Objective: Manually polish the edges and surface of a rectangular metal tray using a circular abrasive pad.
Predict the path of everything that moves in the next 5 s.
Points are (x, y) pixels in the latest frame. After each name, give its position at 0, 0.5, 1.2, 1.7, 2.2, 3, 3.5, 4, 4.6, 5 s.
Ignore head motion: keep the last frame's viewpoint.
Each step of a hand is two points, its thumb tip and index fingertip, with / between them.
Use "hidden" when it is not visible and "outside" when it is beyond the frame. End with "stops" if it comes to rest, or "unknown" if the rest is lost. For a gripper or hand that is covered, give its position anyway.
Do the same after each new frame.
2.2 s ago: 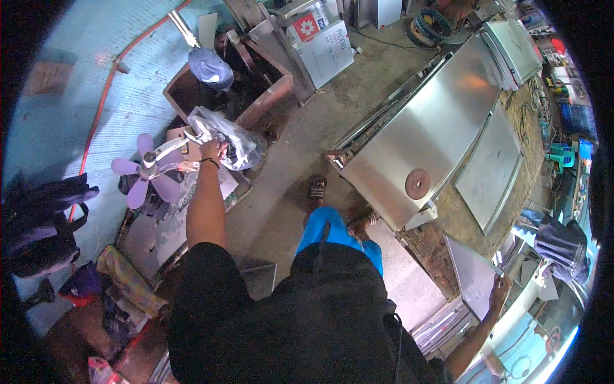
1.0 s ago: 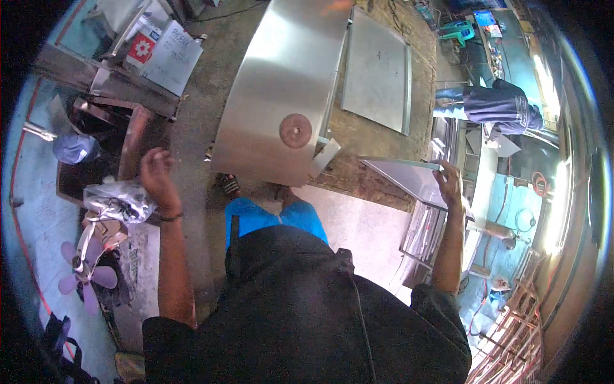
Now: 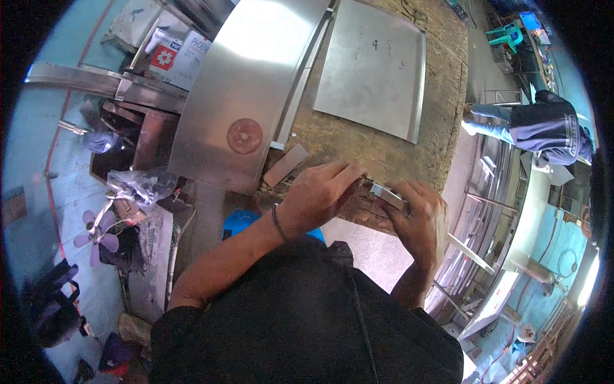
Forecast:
rectangular metal tray: (388, 199) (388, 199) (395, 206) (394, 209) (393, 205) (395, 205) (395, 204) stops
left hand: (358, 184)/(362, 170) (357, 192)/(356, 178) (361, 207)/(371, 190) (362, 209)/(370, 192) (360, 207)/(369, 191) (360, 203)/(371, 189) (361, 205)/(371, 189) (364, 203)/(374, 187) (365, 203)/(376, 185) (367, 197)/(377, 181)

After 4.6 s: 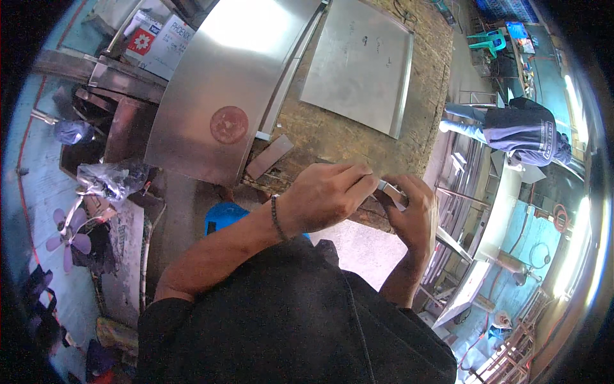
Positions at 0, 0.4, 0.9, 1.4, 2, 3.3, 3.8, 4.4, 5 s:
rectangular metal tray: (392, 195) (392, 196) (390, 194) (392, 192) (394, 194) (391, 195) (387, 193) (381, 187) (381, 184)
left hand: (360, 196)/(372, 179) (363, 190)/(374, 175) (361, 194)/(368, 178) (358, 192)/(371, 177) (366, 188)/(380, 171) (360, 187)/(376, 174) (362, 186)/(370, 172) (371, 161)/(354, 167) (379, 162)/(358, 167)

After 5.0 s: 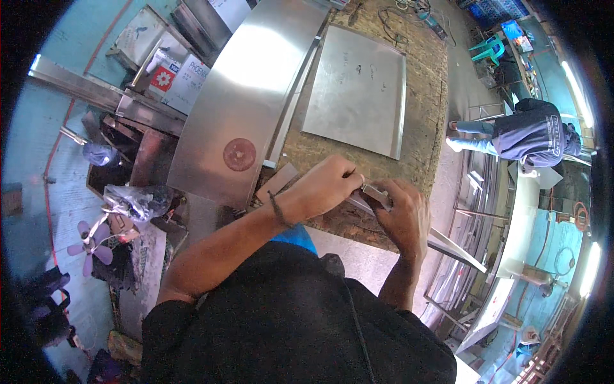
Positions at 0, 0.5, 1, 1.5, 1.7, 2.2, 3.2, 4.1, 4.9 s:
rectangular metal tray: (373, 199) (373, 201) (369, 198) (369, 198) (367, 199) (365, 197) (364, 192) (371, 193) (391, 202)
left hand: (365, 176)/(349, 184) (364, 178)/(356, 187) (366, 169)/(338, 188) (374, 172)/(343, 183) (367, 169)/(343, 183) (360, 169)/(339, 180) (371, 159)/(335, 174) (349, 143)/(344, 163) (124, 214)/(126, 216)
right hand: (378, 206)/(383, 188) (378, 206)/(379, 187) (376, 202)/(379, 184) (376, 202)/(380, 183) (375, 200)/(377, 181) (373, 201)/(372, 187) (369, 190)/(372, 178) (381, 186)/(380, 174) (397, 166)/(410, 157)

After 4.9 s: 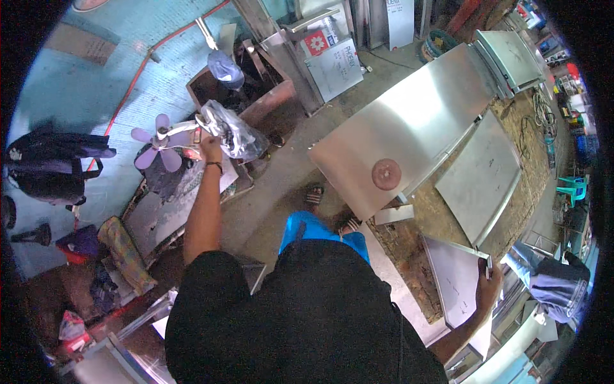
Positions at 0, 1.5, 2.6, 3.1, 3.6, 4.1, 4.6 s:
rectangular metal tray: (459, 283) (465, 299) hidden (502, 318) (488, 307) (494, 331) (501, 347)
round red and green abrasive pad: (386, 174) (386, 174) (386, 174) (386, 174) (386, 174) (396, 167) (433, 227)
left hand: (224, 136)/(224, 139) (313, 143)/(318, 135) (409, 220)/(404, 205) (383, 216)/(380, 201) (384, 168)/(378, 154) (401, 164)/(395, 147) (463, 376)/(469, 376)
right hand: (481, 262)/(490, 260) (484, 299)/(490, 300) unknown

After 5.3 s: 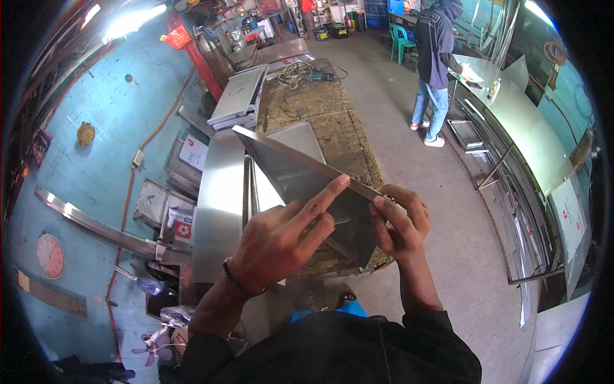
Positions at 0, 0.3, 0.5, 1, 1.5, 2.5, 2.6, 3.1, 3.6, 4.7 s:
rectangular metal tray: (317, 187) (324, 188) (326, 193) (305, 179) (304, 174) (307, 177) (329, 198) (302, 183) (327, 201) (330, 201)
round red and green abrasive pad: (263, 226) (302, 208) (278, 194) (354, 208) (338, 194) (347, 202) (289, 162) (343, 204) (290, 172) (251, 154)
left hand: (319, 224)/(310, 226) (294, 212)/(280, 204) (265, 201)/(256, 191) (359, 238)/(370, 216) (324, 216)/(341, 193) (325, 219)/(343, 197) (297, 195)/(305, 170) (326, 223)/(338, 203) (299, 204)/(303, 180) (262, 167)/(261, 150)
right hand: (374, 209)/(377, 196) (373, 208)/(375, 197) (376, 206)/(373, 195) (371, 211)/(393, 178) (361, 205)/(369, 193) (363, 204)/(377, 214) (363, 205)/(375, 214) (361, 205)/(376, 215) (364, 203)/(374, 208) (381, 212)/(385, 209)

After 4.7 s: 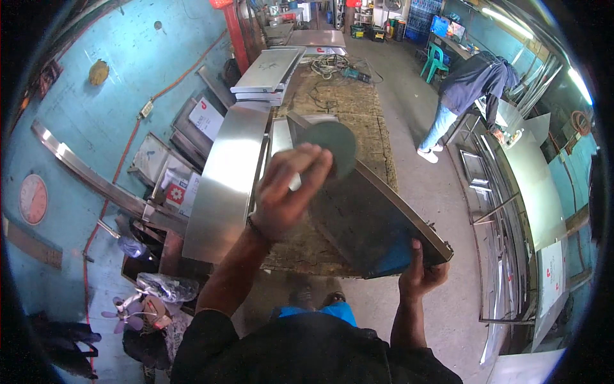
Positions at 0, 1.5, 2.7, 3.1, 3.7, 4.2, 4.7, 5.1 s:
rectangular metal tray: (366, 213) (374, 202) (366, 203) (351, 185) (375, 211) (369, 204) (373, 214) (362, 204)
round red and green abrasive pad: (326, 151) (350, 154) (303, 120) (390, 215) (363, 172) (322, 132) (371, 179) (295, 118)
left hand: (311, 161)/(320, 144) (339, 178)/(351, 164) (298, 143)/(307, 124) (374, 227)/(390, 217) (356, 193)/(370, 179) (317, 159)/(330, 140) (357, 200)/(373, 187) (290, 135)/(294, 121)
right hand: (414, 237)/(419, 235) (407, 221)/(416, 224) (409, 222)/(416, 219) (411, 226)/(416, 220) (405, 226)/(413, 226) stops

